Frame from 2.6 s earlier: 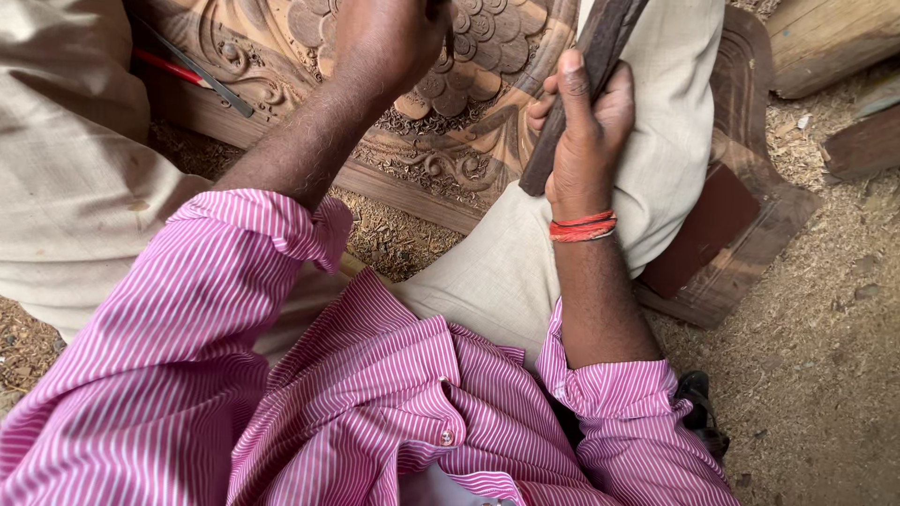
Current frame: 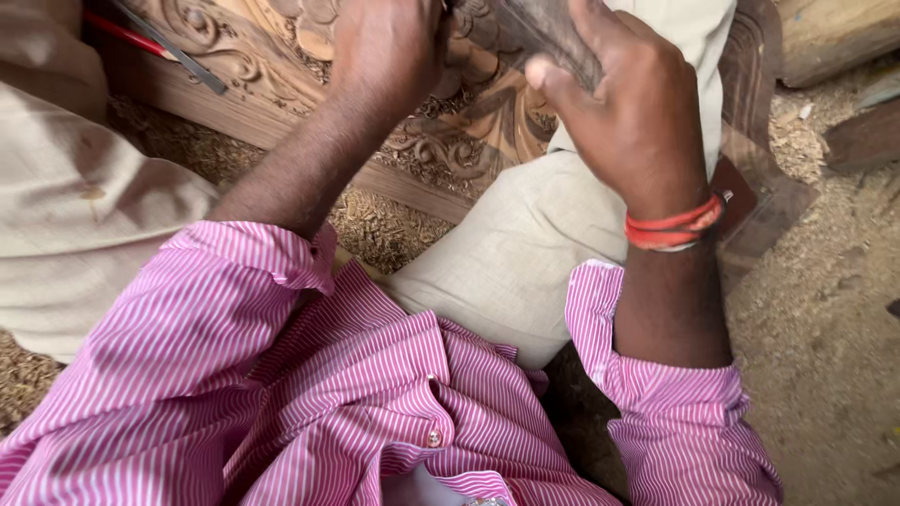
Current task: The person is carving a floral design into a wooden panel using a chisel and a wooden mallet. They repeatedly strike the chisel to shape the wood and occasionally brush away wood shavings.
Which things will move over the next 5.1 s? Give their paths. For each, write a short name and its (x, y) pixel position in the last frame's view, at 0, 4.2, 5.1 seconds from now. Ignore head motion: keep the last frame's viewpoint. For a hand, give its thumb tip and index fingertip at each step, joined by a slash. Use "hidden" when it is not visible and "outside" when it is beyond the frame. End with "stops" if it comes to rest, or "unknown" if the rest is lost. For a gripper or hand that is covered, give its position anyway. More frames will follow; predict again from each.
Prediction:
dark wooden mallet stick: (541, 25) (586, 24) (717, 123)
right hand: (546, 45)/outside (565, 42)/(606, 21) (691, 163)/(681, 132)

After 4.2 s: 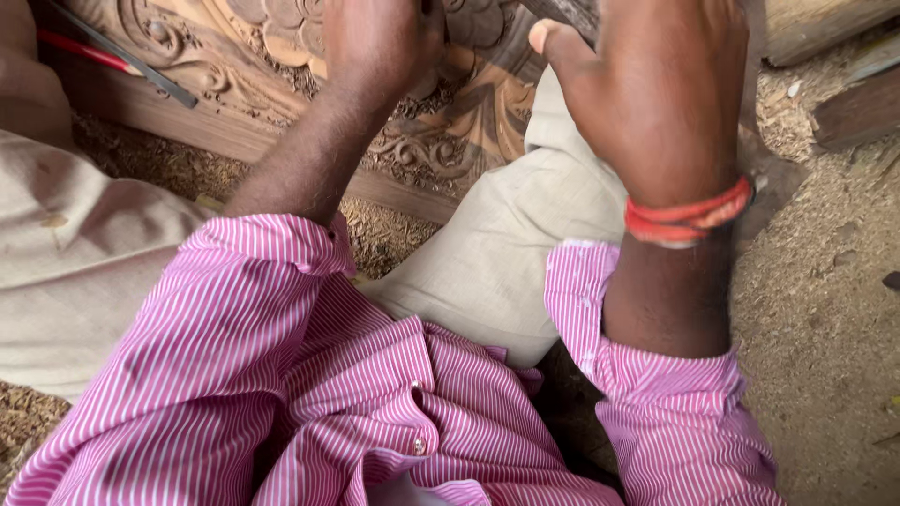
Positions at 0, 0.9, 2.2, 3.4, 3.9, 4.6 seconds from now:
thin metal chisel: hidden outside hidden (527, 47) (530, 57) (528, 55)
dark wooden mallet stick: (562, 14) (707, 107) outside (671, 126) (624, 125) (606, 129)
right hand: (542, 34)/(582, 10) (682, 150)/(671, 118) (822, 323)/(805, 217) (650, 161)/(646, 143) (595, 156)/(621, 134) (595, 153)/(621, 128)

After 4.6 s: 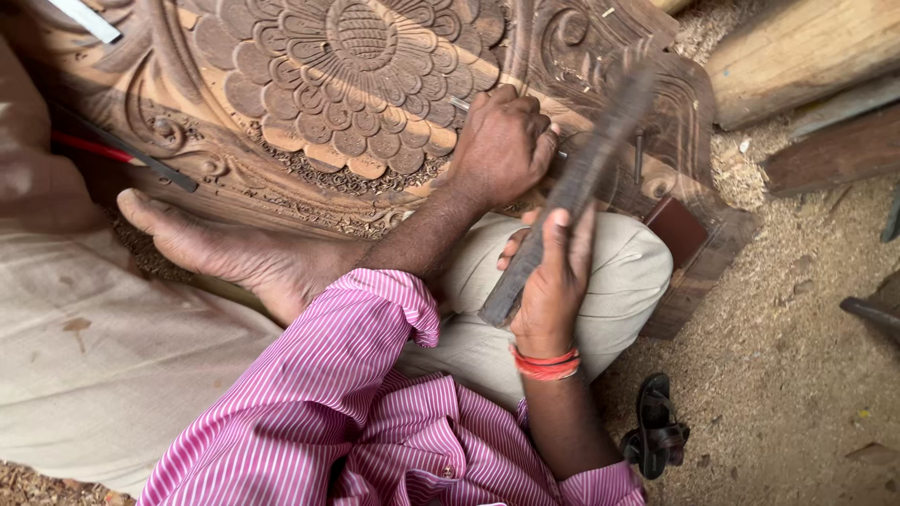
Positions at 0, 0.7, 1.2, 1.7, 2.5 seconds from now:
thin metal chisel: (499, 124) (500, 123) (500, 123) (511, 109) (530, 87)
dark wooden mallet stick: (571, 194) (559, 204) (596, 215) (607, 205) (657, 182)
left hand: (556, 131)/(539, 137) (553, 140)/(532, 147) (549, 137)/(528, 144) (556, 145)/(537, 142) (589, 77)/(579, 80)
right hand: (563, 218)/(584, 190) (550, 230)/(577, 201) (566, 232)/(593, 209) (601, 232)/(631, 205) (632, 208)/(679, 185)

